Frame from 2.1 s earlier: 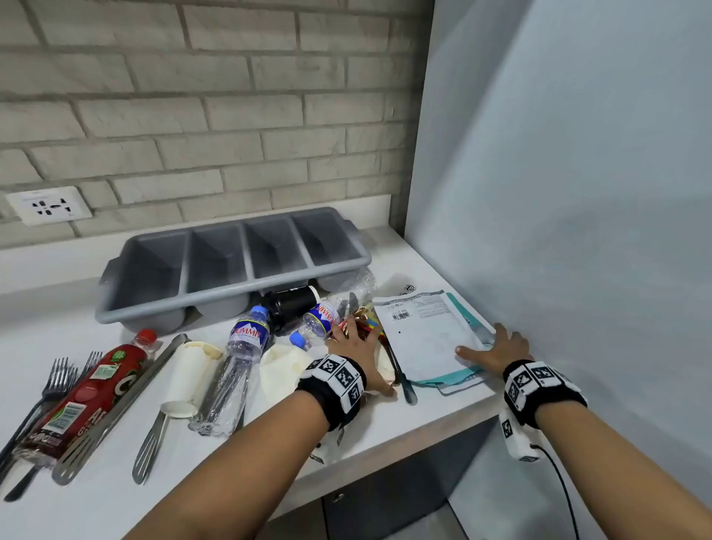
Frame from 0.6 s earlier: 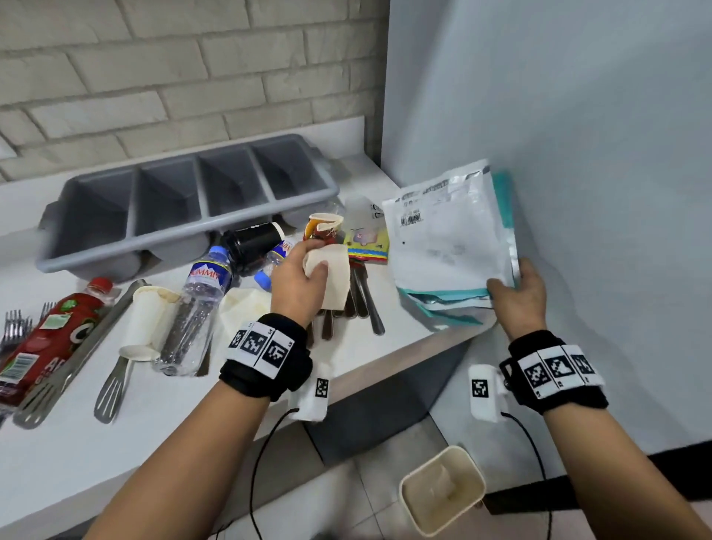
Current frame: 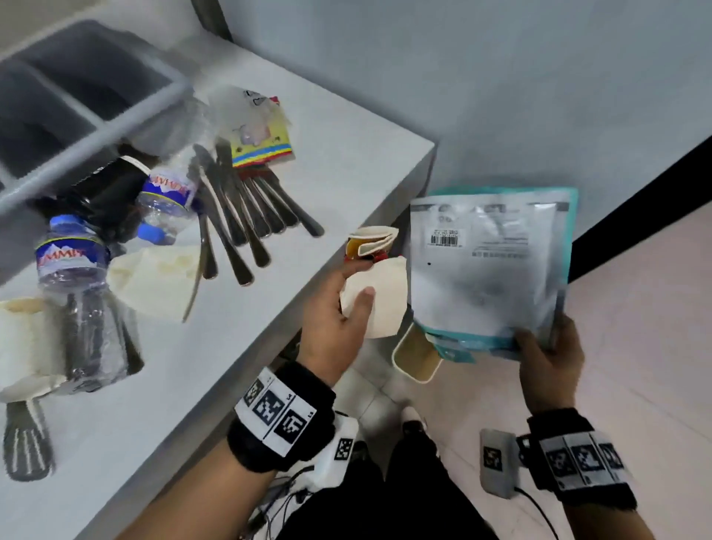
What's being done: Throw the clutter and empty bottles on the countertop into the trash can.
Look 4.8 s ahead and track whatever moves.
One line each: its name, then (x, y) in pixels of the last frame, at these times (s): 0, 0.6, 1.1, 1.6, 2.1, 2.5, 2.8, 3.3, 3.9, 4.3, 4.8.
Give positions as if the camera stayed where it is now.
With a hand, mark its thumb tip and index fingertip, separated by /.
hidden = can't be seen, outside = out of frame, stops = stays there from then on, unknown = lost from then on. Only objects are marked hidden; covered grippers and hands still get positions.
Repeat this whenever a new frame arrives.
white and teal plastic mailer bags: (489, 271) (450, 346) (434, 342) stops
cream napkin with red-orange wrapper: (375, 286) (415, 336) (420, 336) (422, 350) (422, 350) (422, 350) hidden hidden hidden hidden hidden
clear crumpled water bottle: (170, 184) (170, 184) (170, 184) (170, 184) (170, 184) (170, 184) (170, 184) (170, 184) (193, 101) (363, 156) (436, 299)
yellow and clear plastic wrapper: (254, 131) (254, 131) (254, 131) (254, 131) (254, 131) (254, 131) (254, 131) (254, 131) (269, 92) (420, 165) (478, 323)
left hand: (373, 290)/(375, 267) (413, 334)/(413, 325) (420, 337)/(418, 330) (421, 325)/(421, 322) (435, 265)/(443, 260) (322, 203)/(321, 191) (184, 152)/(164, 148) (185, 194)/(158, 147) (201, 148)/(162, 111) (378, 192)/(343, 149) (444, 323)/(422, 303)
right hand: (515, 333)/(527, 311) (467, 372)/(472, 357) (443, 358)/(446, 347) (456, 348)/(453, 343) (463, 277)/(455, 268) (402, 199)/(390, 193) (310, 116)/(302, 98) (240, 88)/(285, 89) (274, 77)/(275, 74) (431, 155)/(436, 143) (483, 306)/(483, 300)

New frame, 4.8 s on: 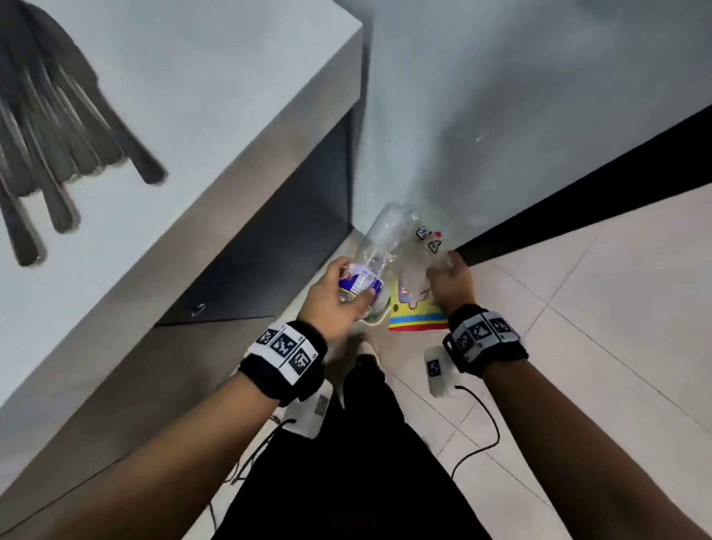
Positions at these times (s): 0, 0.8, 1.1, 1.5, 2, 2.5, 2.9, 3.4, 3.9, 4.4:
clear crumpled water bottle: (373, 258) (371, 278) (366, 291) (366, 291) (366, 291) (366, 291) (366, 291) (366, 291) (366, 291) hidden
yellow and clear plastic wrapper: (419, 287) (381, 295) stops
clear water bottle with blue cap: outside outside outside outside outside outside outside outside (258, 228) (363, 286)
stained cream napkin: outside outside outside outside outside outside outside outside (349, 206) (407, 288)
left hand: (371, 294)/(351, 265) (374, 286)/(364, 283) (369, 283)/(367, 279) (370, 259)/(374, 252) (137, 229)/(145, 203) outside outside outside (261, 288)/(237, 212) (378, 294)/(356, 283)
right hand: (426, 271)/(430, 260) (384, 287)/(392, 284) (397, 288)/(398, 283) (402, 261)/(394, 255) (295, 205)/(280, 178) outside outside outside (370, 215)/(369, 182) (420, 298)/(423, 284)

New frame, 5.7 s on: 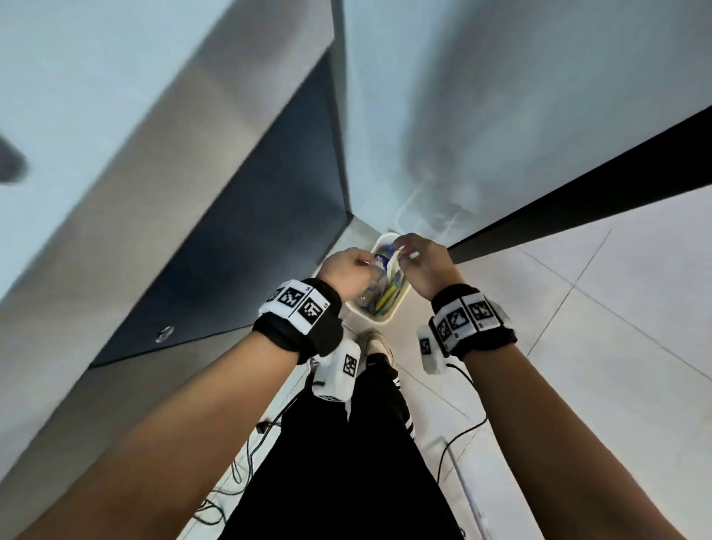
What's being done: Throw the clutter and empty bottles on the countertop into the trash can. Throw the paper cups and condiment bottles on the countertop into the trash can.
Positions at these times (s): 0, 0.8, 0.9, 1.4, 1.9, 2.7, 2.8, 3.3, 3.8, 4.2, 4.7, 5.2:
white paper cup: outside outside outside outside outside outside (37, 245) (359, 289) (367, 290) (374, 280) (378, 292) (378, 292)
black lidded paper cup: outside outside outside outside outside (130, 74) (297, 135) (433, 292) (396, 289) (399, 269) stops
right hand: (405, 255)/(391, 247) outside outside outside outside outside (200, 170)/(268, 70) (424, 285)/(440, 285) (388, 284)/(404, 287) (396, 281)/(412, 275) (420, 292)/(420, 287) unknown

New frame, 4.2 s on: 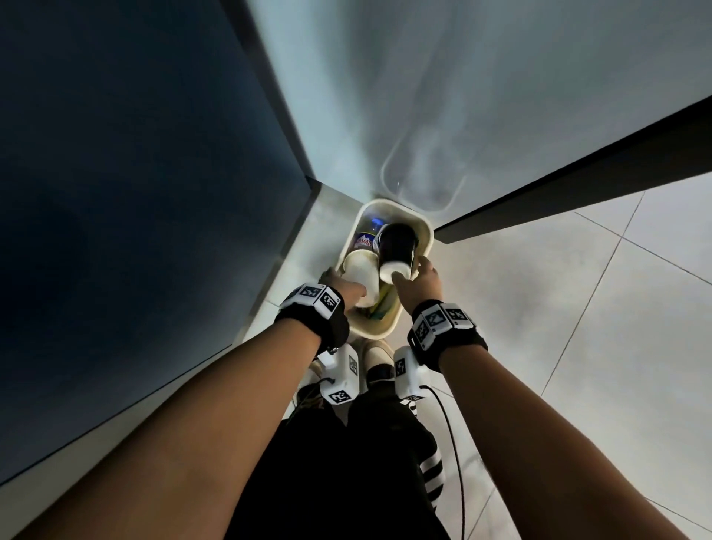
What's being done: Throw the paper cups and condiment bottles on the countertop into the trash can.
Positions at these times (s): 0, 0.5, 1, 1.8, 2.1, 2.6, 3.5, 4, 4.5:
white paper cup: (362, 276) (369, 293) (369, 293) (369, 293) (369, 293) (369, 293) (369, 293) (369, 293) hidden
left hand: (366, 290)/(338, 276) (363, 220)/(363, 203) unknown
right hand: (395, 272)/(417, 258) (462, 311)/(454, 295) unknown

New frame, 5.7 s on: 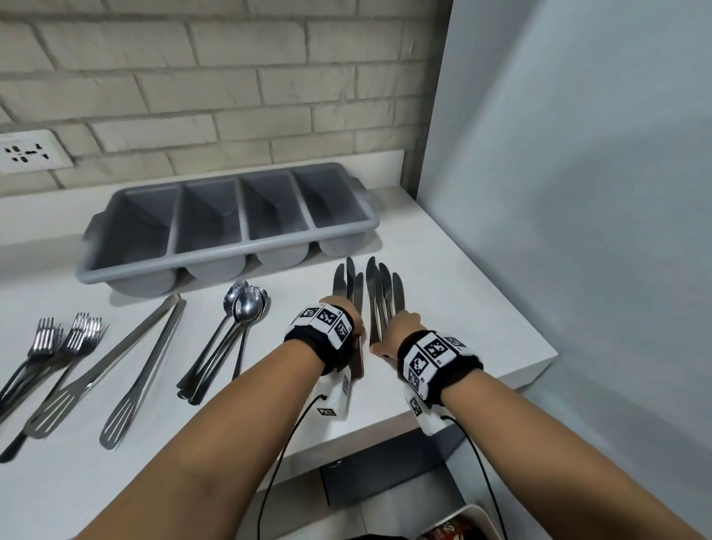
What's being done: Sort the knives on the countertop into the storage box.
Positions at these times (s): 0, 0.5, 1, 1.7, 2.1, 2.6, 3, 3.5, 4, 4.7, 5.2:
bunch of metal table knives: (369, 301) (368, 296) (372, 304) (366, 297) (332, 271) (345, 287) (354, 292) (356, 291) (328, 285) (321, 256) (337, 233)
left hand: (361, 331)/(344, 326) (355, 346)/(331, 334) (322, 353)/(317, 349) (321, 297)/(315, 297) (331, 274)/(342, 275) (313, 295)/(311, 302) (332, 322)/(325, 322) (326, 315)/(325, 320) (312, 306)/(317, 316) (338, 260)/(340, 270) (357, 246)/(359, 257)
right hand: (373, 339)/(400, 324) (392, 342)/(413, 328) (430, 335)/(432, 333) (407, 304)/(396, 312) (343, 316)/(331, 322) (333, 332)/(346, 319) (343, 330)/(357, 315) (351, 326)/(366, 316) (347, 333)/(357, 326) (344, 298)/(346, 303) (363, 275)/(352, 305)

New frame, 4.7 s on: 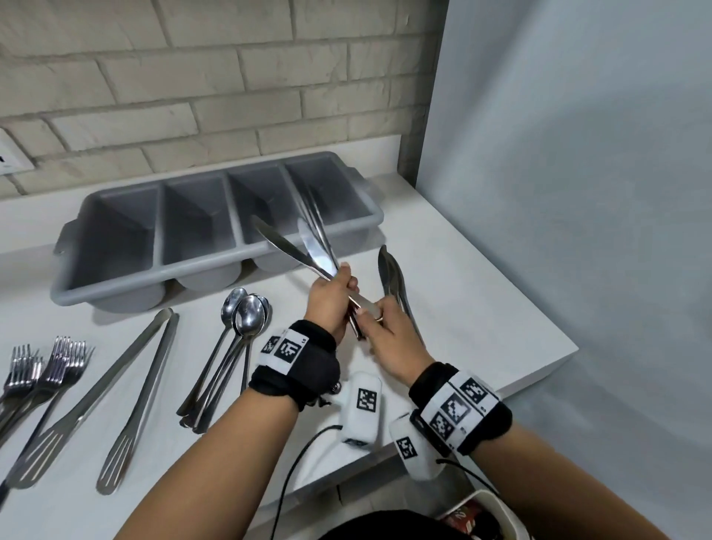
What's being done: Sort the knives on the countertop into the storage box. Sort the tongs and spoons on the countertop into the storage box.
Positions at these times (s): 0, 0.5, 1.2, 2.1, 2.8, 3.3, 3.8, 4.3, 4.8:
bunch of metal table knives: (328, 262) (345, 236) (342, 280) (249, 244) (94, 225) (121, 239) (131, 251) stops
metal slotted tongs: (115, 399) (115, 399) (115, 399) (115, 399) (115, 399) (115, 399) (115, 399) (115, 399) (129, 377)
bunch of metal spoons: (229, 354) (229, 354) (229, 354) (229, 354) (229, 354) (229, 354) (229, 354) (229, 354) (241, 336)
left hand: (347, 264)/(350, 277) (367, 248)/(372, 262) (353, 291)/(350, 300) (260, 236)/(255, 240) (99, 243)/(98, 238) (116, 252)/(126, 257) (106, 250)/(126, 235) (150, 368)/(107, 349) (157, 441)/(99, 392)
right hand: (357, 307)/(359, 311) (376, 280)/(366, 314) (407, 311)/(411, 307) (380, 291)/(383, 293) (112, 248)/(99, 248) (124, 251)/(134, 256) (147, 245)/(131, 241) (192, 369)/(239, 376) (212, 379)/(247, 362)

